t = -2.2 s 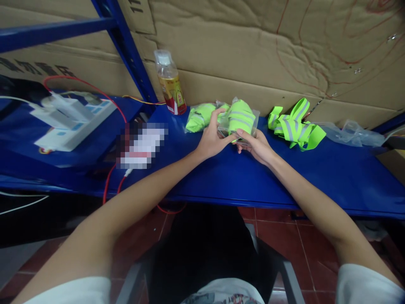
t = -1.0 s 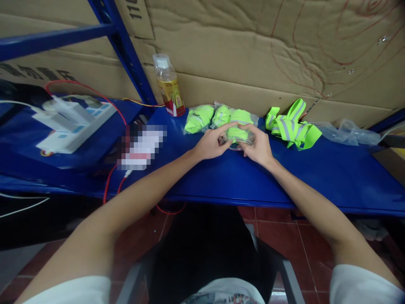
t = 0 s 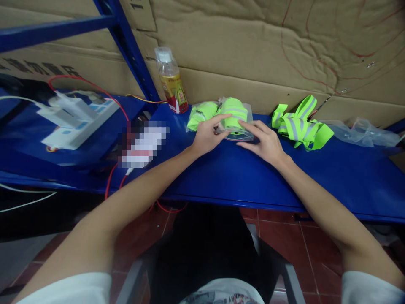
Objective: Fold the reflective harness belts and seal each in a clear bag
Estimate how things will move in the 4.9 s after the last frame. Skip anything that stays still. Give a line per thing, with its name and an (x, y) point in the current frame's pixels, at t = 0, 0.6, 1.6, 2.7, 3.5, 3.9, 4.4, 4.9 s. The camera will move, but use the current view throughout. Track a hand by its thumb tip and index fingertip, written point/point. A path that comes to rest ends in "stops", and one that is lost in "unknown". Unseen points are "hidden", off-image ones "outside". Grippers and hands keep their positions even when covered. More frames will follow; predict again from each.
clear zip bag with folded neon harness: (235, 117) (239, 121) (250, 127) (251, 127) (250, 128) (249, 127) (246, 128) (247, 143)
left hand: (232, 131)/(232, 117) (235, 139)/(240, 134) (236, 141)/(235, 142) (231, 141)/(232, 143) (234, 139)/(233, 140) (231, 139)/(230, 143) (232, 126)/(232, 129) (238, 120)/(242, 119)
right hand: (239, 142)/(237, 123) (246, 142)/(240, 135) (253, 146)/(247, 140) (244, 149)/(238, 137) (245, 148)/(239, 139) (245, 149)/(240, 138) (250, 142)/(242, 127) (261, 125)/(253, 109)

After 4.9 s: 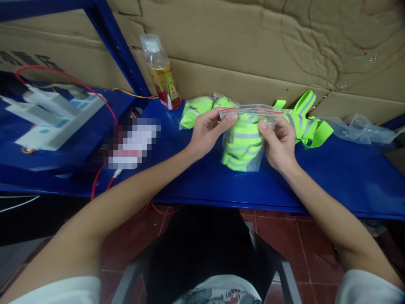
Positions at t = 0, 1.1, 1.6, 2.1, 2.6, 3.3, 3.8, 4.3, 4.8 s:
clear zip bag with folded neon harness: (244, 142) (232, 159) (232, 152) (230, 153) (233, 159) (226, 164) (227, 160) (226, 161) (225, 163)
left hand: (234, 117)/(238, 116) (241, 132)/(235, 129) (234, 122)/(229, 122) (233, 119)/(228, 121) (239, 127)/(236, 128) (242, 132)/(238, 133) (238, 126)/(234, 129) (238, 127)/(234, 130) (243, 138)/(236, 135)
right hand: (258, 123)/(250, 105) (239, 131)/(242, 131) (247, 121)/(245, 126) (248, 122)/(247, 125) (242, 133)/(246, 129) (241, 138)/(243, 147) (243, 131)/(242, 134) (241, 134)/(240, 127) (237, 140)/(238, 137)

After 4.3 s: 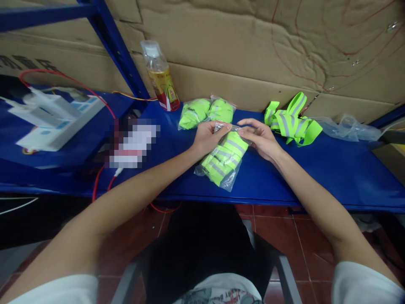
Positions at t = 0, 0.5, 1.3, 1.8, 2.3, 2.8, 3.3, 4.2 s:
left hand: (234, 127)/(231, 130) (239, 137)/(233, 135) (234, 126)/(229, 126) (235, 128)/(230, 126) (235, 128)/(230, 127) (237, 135)/(231, 133) (237, 133)/(231, 132) (237, 137)/(231, 135)
right hand: (237, 133)/(236, 127) (233, 138)/(235, 136) (241, 129)/(244, 129) (242, 129)/(246, 128) (242, 128)/(245, 129) (238, 134)/(241, 133) (241, 132)/(242, 133) (234, 134)/(237, 136)

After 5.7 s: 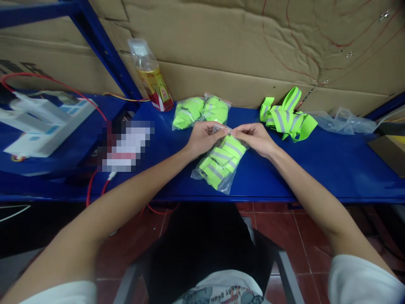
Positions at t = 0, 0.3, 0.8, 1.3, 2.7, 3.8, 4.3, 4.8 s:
clear zip bag with folded neon harness: (221, 161) (221, 162) (222, 165) (222, 166) (254, 113) (242, 125) (244, 117) (243, 114)
neon reflective harness belt with black buckle: (287, 117) (287, 117) (287, 117) (287, 117) (287, 117) (287, 117) (288, 109) (257, 123)
left hand: (232, 130)/(228, 133) (232, 125)/(225, 136) (234, 127)/(226, 138) (234, 128)/(226, 140) (229, 135)/(229, 134) (240, 141)/(245, 129) (238, 133)/(246, 113) (253, 134)/(244, 98)
right hand: (227, 135)/(229, 136) (227, 136)/(229, 136) (227, 138)/(229, 138) (228, 138)/(230, 141) (272, 101)/(269, 109) (242, 121)/(241, 123) (277, 104)/(286, 95) (266, 102)/(254, 109)

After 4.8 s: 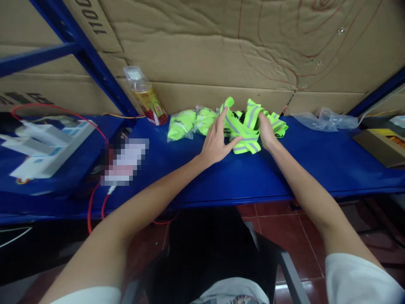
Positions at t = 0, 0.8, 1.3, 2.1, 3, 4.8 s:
neon reflective harness belt with black buckle: (244, 129) (252, 127) (244, 146) (241, 145) (236, 149) (225, 126)
left hand: (242, 139)/(230, 108) (219, 115)/(225, 145) (246, 145)/(233, 129) (210, 113)/(212, 124) unknown
right hand: (250, 109)/(241, 116) (262, 103)/(249, 110) unknown

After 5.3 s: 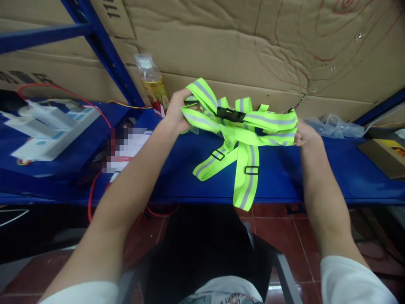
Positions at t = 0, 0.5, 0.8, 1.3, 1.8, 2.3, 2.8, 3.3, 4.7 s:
neon reflective harness belt with black buckle: (237, 131) (236, 132) (237, 126) (237, 116) (237, 111) (238, 114) (238, 115) (237, 115) hidden
right hand: (276, 110)/(286, 120) (295, 106)/(293, 127) (305, 94)/(295, 94) (283, 102)/(293, 82) (266, 116)/(303, 78) (273, 107)/(300, 76) (278, 101)/(309, 74) (283, 97)/(309, 79) unknown

